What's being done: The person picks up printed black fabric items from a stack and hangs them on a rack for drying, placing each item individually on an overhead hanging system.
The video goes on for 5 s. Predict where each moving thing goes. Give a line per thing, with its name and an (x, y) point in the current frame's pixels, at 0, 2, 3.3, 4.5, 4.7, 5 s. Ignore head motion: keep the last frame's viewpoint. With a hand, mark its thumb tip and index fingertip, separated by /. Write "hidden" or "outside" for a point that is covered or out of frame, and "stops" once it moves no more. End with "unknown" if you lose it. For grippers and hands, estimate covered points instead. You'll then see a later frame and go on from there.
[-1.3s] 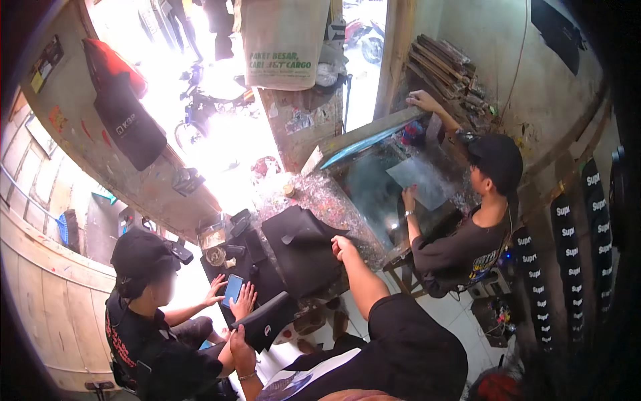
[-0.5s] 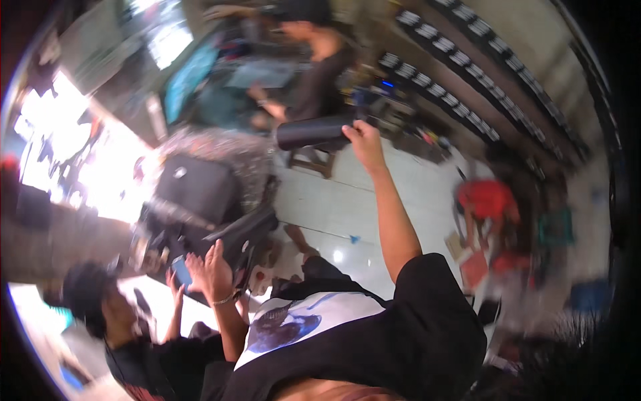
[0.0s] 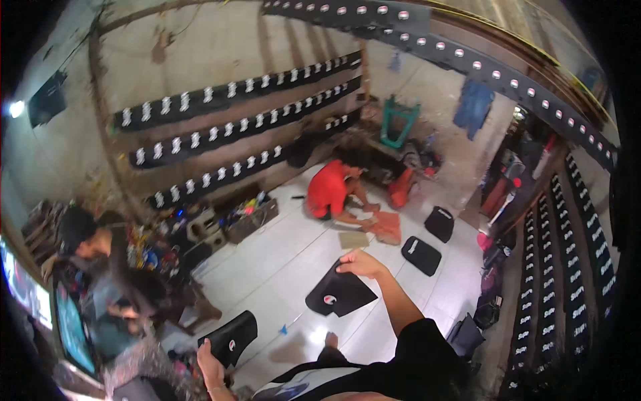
black fabric piece with red-white logo: (230, 339) (362, 172) (460, 27) hidden hidden hidden
black fabric piece with red-white logo: (339, 292) (422, 23) (422, 23) hidden hidden hidden
left hand: (206, 341)/(214, 344) (343, 164)/(349, 168) (344, 179)/(351, 181) (316, 324)/(315, 330) (315, 330)/(312, 337) (298, 395)/(300, 393)
right hand: (338, 268)/(340, 270) (392, 157)/(391, 165) (476, 18)/(474, 17) (347, 274)/(342, 278) (318, 245)/(312, 247) (295, 268)/(297, 270)

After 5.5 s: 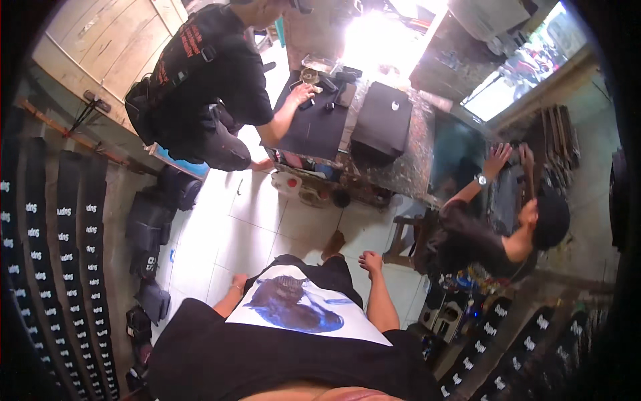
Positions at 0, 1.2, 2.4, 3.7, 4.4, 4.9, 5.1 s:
black fabric piece with red-white logo: hidden hidden hidden (373, 138) (362, 136) (362, 116) (330, 133)
left hand: (248, 274)/(249, 276) (245, 190)/(248, 194) (256, 190)/(258, 194) (242, 195)/(244, 200) (249, 216)/(248, 216) (267, 156)/(270, 161) (282, 133)/(288, 140)
right hand: (364, 252)/(362, 251) (344, 237)/(343, 238) (338, 227)/(337, 228) (385, 157)/(384, 171) (387, 154)/(386, 157) (380, 129)/(377, 132) (356, 130)/(354, 134)

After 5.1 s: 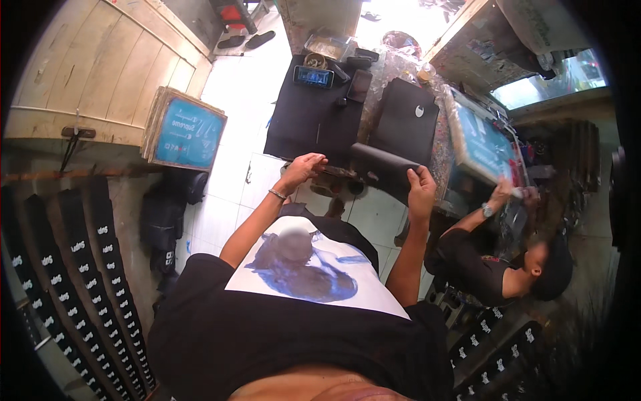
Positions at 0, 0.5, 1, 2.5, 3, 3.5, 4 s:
black fabric piece with red-white logo: (383, 168) (355, 173) (353, 177) (345, 151) (341, 146) (388, 151) (371, 249)
black fabric piece with red-white logo: hidden hidden hidden (490, 162) (413, 146) (478, 228) (346, 381)
left hand: (319, 155)/(325, 159) (315, 151)/(328, 157) (331, 154)/(340, 163) (314, 135)/(327, 137) (312, 129)/(325, 131) (371, 148)/(379, 136) (374, 229)/(381, 232)
right hand: (412, 169)/(409, 174) (391, 177)/(387, 174) (394, 179)/(391, 173) (441, 180)/(436, 173) (441, 164)/(439, 163) (485, 248)/(481, 248) (341, 392)/(342, 390)

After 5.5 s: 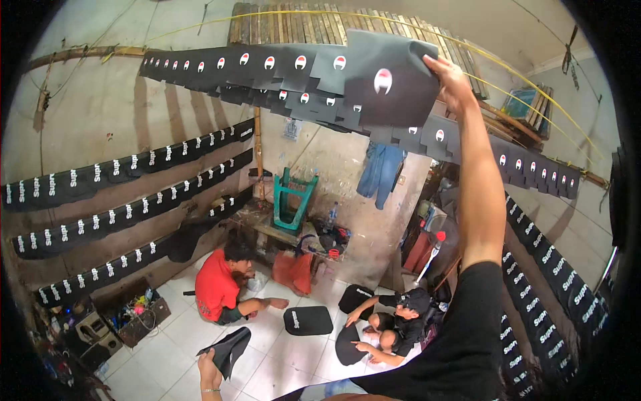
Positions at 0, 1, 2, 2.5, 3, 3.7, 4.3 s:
black fabric piece with red-white logo: (229, 351) (251, 341) (383, 139) (416, 90) (303, 67) hidden hidden
left hand: (211, 349)/(213, 351) (239, 328)/(244, 331) (255, 343)/(262, 340) (232, 354)/(238, 351) outside unknown
right hand: (426, 56)/(420, 57) (328, 269)/(326, 268) (421, 107)/(417, 104) (448, 75)/(444, 74) (337, 318)/(336, 314) outside unknown

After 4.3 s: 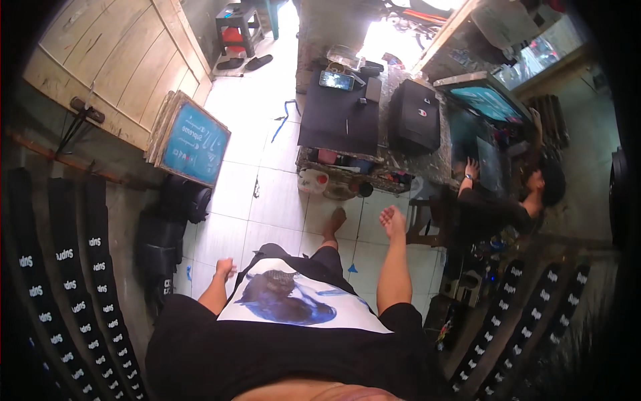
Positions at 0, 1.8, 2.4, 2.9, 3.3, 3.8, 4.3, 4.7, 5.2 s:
black fabric piece with red-white logo: (418, 120) (400, 125) (375, 145) (357, 133) (318, 133) (322, 156) (345, 141) (363, 162) (360, 221)
black fabric piece with red-white logo: hidden hidden hidden hidden hidden (417, 141) (427, 183) (424, 274) (348, 354)
left hand: (231, 258)/(233, 260) (348, 113)/(354, 121) (354, 105)/(359, 117) (349, 104)/(347, 122) (311, 111)/(318, 117) (315, 132)/(323, 135) (339, 116)/(345, 126) (363, 137)/(352, 151) (373, 204)/(358, 212)
right hand: (393, 205)/(390, 206) (432, 120)/(430, 126) (410, 129)/(405, 128) (411, 145)/(405, 144) (441, 155)/(435, 146) (442, 148)/(434, 142) (457, 178)/(450, 179) (442, 268)/(436, 279) (363, 376)/(357, 374)

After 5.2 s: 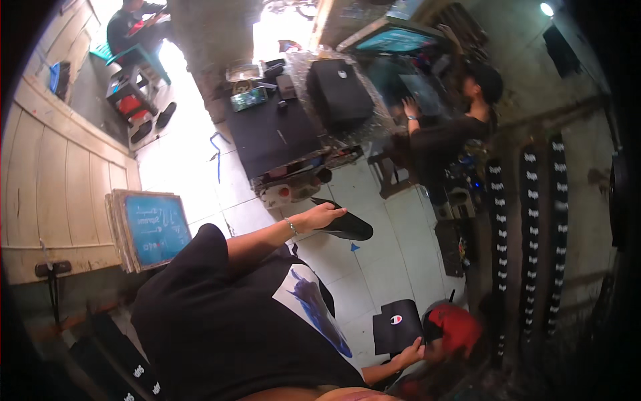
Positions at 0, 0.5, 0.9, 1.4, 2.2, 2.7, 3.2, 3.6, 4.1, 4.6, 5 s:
black fabric piece with red-white logo: (344, 223) (385, 327) (391, 387) (416, 391) outside outside hidden hidden hidden hidden hidden
black fabric piece with red-white logo: (398, 327) outside outside hidden hidden hidden hidden hidden hidden hidden hidden
left hand: (348, 208)/(338, 220) (393, 315)/(387, 316) (407, 378)/(399, 380) (428, 382)/(420, 384) outside outside outside (415, 400)/outside (279, 315)/(275, 317) (271, 292)/(268, 293) (228, 252)/(229, 253)
right hand: (421, 338)/(416, 339) outside outside unknown

